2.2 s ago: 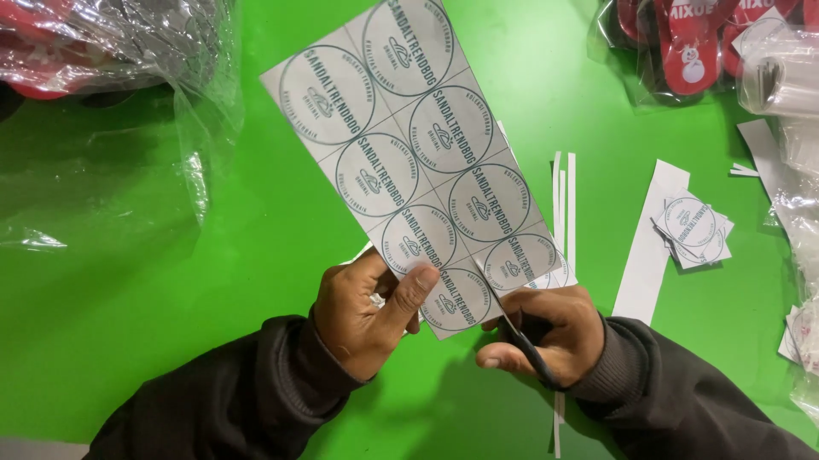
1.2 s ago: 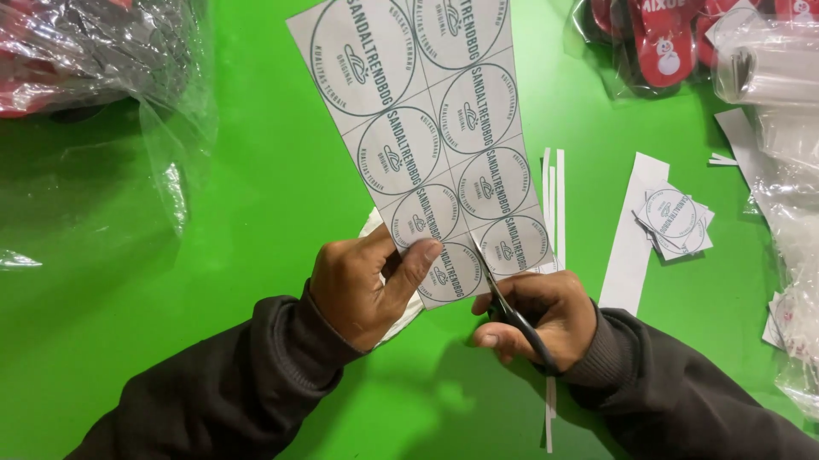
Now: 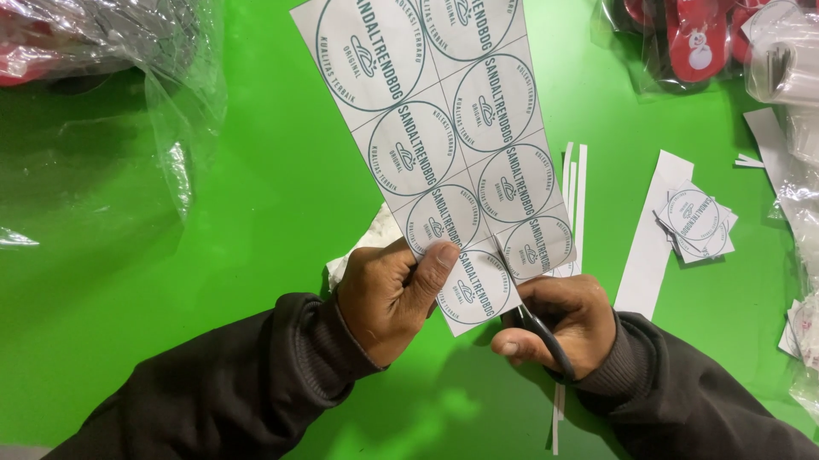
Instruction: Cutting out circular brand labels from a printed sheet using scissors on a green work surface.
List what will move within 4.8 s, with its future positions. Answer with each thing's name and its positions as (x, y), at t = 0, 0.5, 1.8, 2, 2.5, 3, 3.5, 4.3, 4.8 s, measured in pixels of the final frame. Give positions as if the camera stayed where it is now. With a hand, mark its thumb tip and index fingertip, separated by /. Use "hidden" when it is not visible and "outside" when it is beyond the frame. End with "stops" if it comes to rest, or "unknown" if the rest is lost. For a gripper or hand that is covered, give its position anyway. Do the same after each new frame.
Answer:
printed label sheet: (450, 156) (451, 156) (452, 165) (452, 165) (457, 168) (456, 167) (467, 177) (453, 185) (453, 189)
left hand: (448, 254)/(424, 288) (448, 254)/(428, 284) (456, 267)/(413, 303) (455, 268)/(417, 302) (454, 268)/(450, 275) (455, 270)/(441, 285) (462, 279)/(438, 297) (444, 252)/(398, 292) (443, 254)/(423, 273)

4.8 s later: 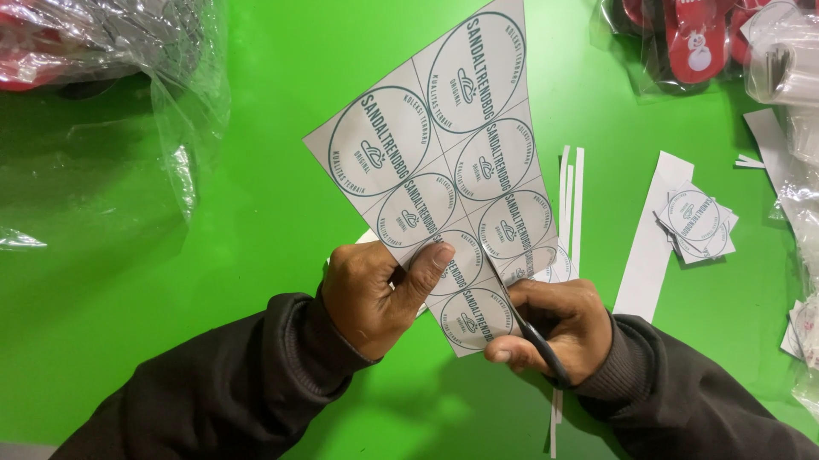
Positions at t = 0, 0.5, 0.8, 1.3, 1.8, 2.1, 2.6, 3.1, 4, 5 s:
printed label sheet: (452, 189) (451, 189) (457, 198) (458, 201) (455, 200) (451, 200) (461, 218) (461, 218) (465, 224) (468, 229)
left hand: (442, 252)/(423, 271) (442, 253)/(420, 273) (449, 264)/(419, 288) (449, 265)/(431, 278) (449, 264)/(425, 286) (433, 246)/(394, 293) (444, 263)/(434, 275) (443, 262)/(428, 280) (449, 269)/(420, 294) (453, 272)/(417, 302)

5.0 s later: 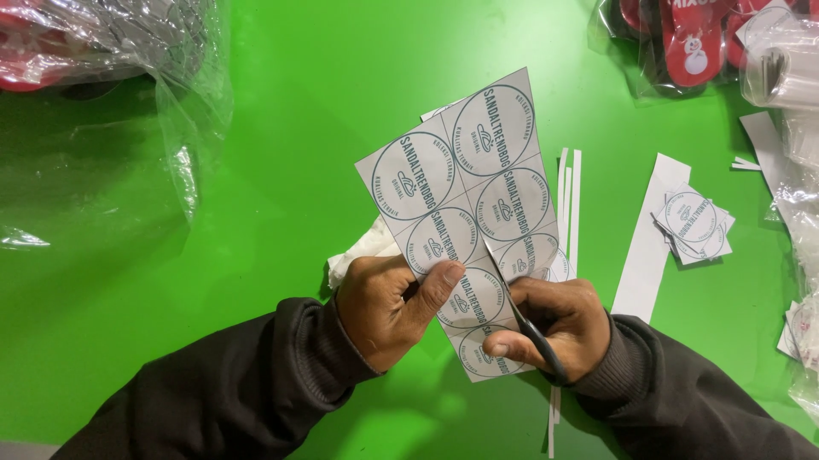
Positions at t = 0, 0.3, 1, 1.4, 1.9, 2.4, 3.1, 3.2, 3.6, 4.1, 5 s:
printed label sheet: (468, 227) (468, 227) (464, 242) (463, 245) (462, 244) (471, 252) (466, 252) (462, 252) (465, 267) stops
left hand: (454, 270)/(418, 300) (457, 273)/(424, 300) (449, 264)/(432, 281) (449, 265)/(451, 257) (448, 265)/(443, 268) (456, 273)/(436, 291) (455, 271)/(430, 299) (452, 268)/(410, 296) (446, 262)/(455, 248) (447, 265)/(450, 261) (444, 261)/(406, 298)

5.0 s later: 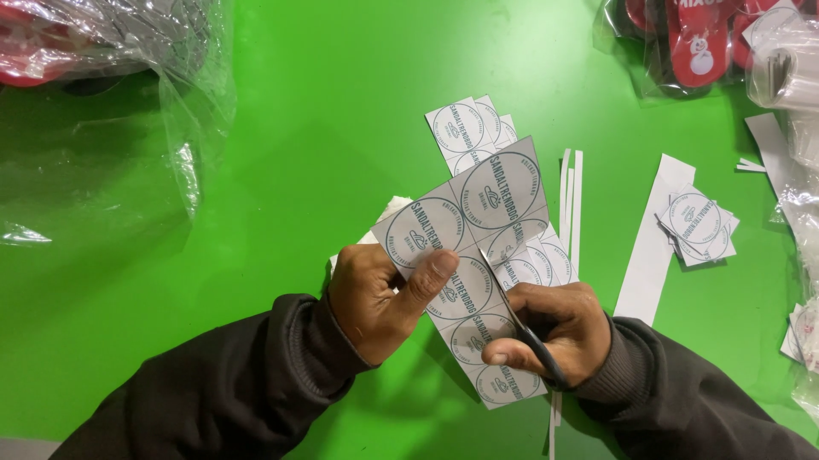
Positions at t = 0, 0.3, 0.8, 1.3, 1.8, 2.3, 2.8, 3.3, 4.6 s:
printed label sheet: (466, 271) (467, 275) (470, 282) (469, 282) (466, 284) (473, 300) (473, 300) (471, 301) (475, 317)
left hand: (449, 261)/(409, 298) (447, 260)/(418, 292) (452, 267)/(439, 287) (451, 266)/(429, 295) (443, 255)/(403, 293) (452, 268)/(432, 293) (453, 268)/(436, 288) (450, 266)/(422, 294) (451, 268)/(424, 297)

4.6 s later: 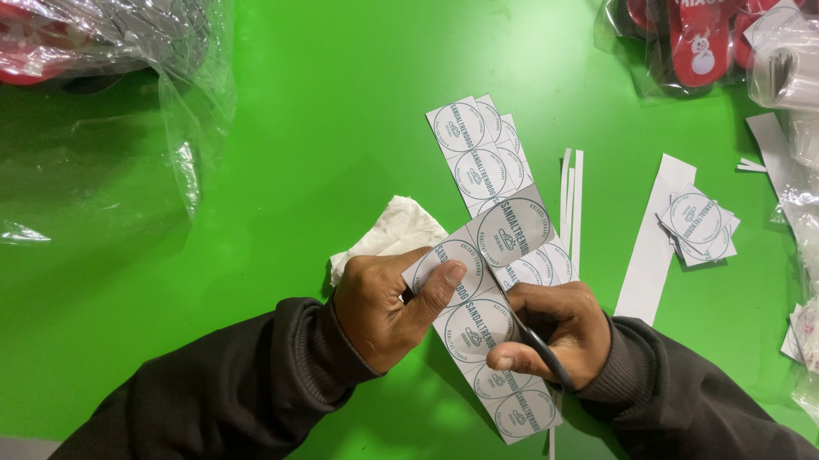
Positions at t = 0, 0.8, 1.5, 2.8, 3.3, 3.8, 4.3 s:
printed label sheet: (476, 317) (473, 322) (481, 336) (480, 346) (484, 353) stops
left hand: (453, 268)/(425, 297) (452, 265)/(414, 295) (457, 273)/(424, 300) (454, 266)/(449, 283) (461, 277)/(460, 289) stops

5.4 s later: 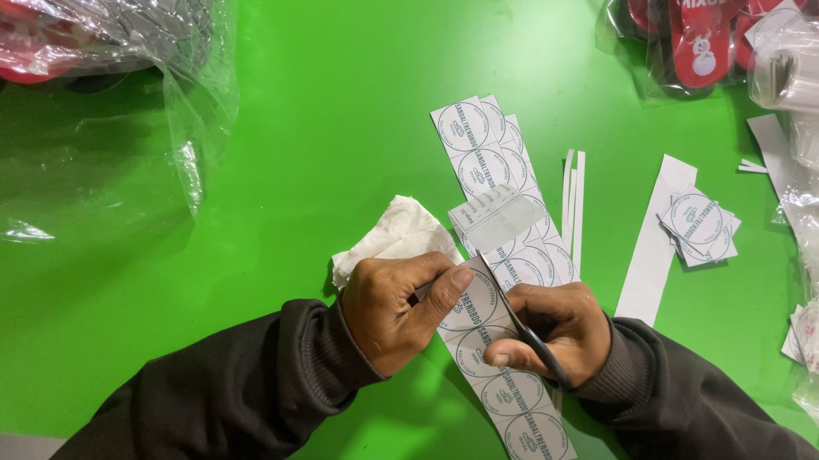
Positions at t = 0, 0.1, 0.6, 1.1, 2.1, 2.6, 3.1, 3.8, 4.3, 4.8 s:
black-handled scissors: (520, 328) (520, 328) (544, 311) (662, 217) (555, 267) (565, 261) (551, 269) (560, 263) (601, 259) (536, 313)
printed label sheet: (486, 358) (486, 358) (480, 332) (483, 224) (482, 219) (476, 227) (467, 263) (456, 269) (462, 254) (447, 205)
strip of printed labels: hidden hidden (491, 204) (491, 204) (491, 204) (484, 192) (439, 220) (470, 267) stops
pile of label strips: (500, 192) (500, 192) (500, 192) (500, 192) (500, 192) (511, 188) (476, 210) (462, 215) stops
folded white cloth: (395, 249) (395, 249) (395, 249) (395, 249) (398, 239) (454, 351) (431, 358) stops
thin white paper offcuts: (564, 272) (564, 272) (564, 272) (564, 272) (564, 272) (560, 293) (571, 293) (570, 292) (566, 285) (566, 285)
left hand: (463, 276)/(454, 295) (464, 275)/(454, 294) (440, 244)/(434, 262) (435, 133)/(413, 155) (404, 268)/(412, 243) (475, 378)/(491, 361) (488, 283)/(491, 217) (481, 248)/(467, 240) (496, 247)/(483, 236) (427, 199)/(405, 211)
right hand: (489, 360)/(524, 338) (488, 358)/(522, 339) (507, 341)/(511, 308) (606, 234)/(614, 204) (540, 285)/(557, 243) (539, 280)/(556, 245) (550, 275)/(541, 248) (547, 258)/(554, 238) (564, 253)/(579, 234) (507, 353)/(493, 303)

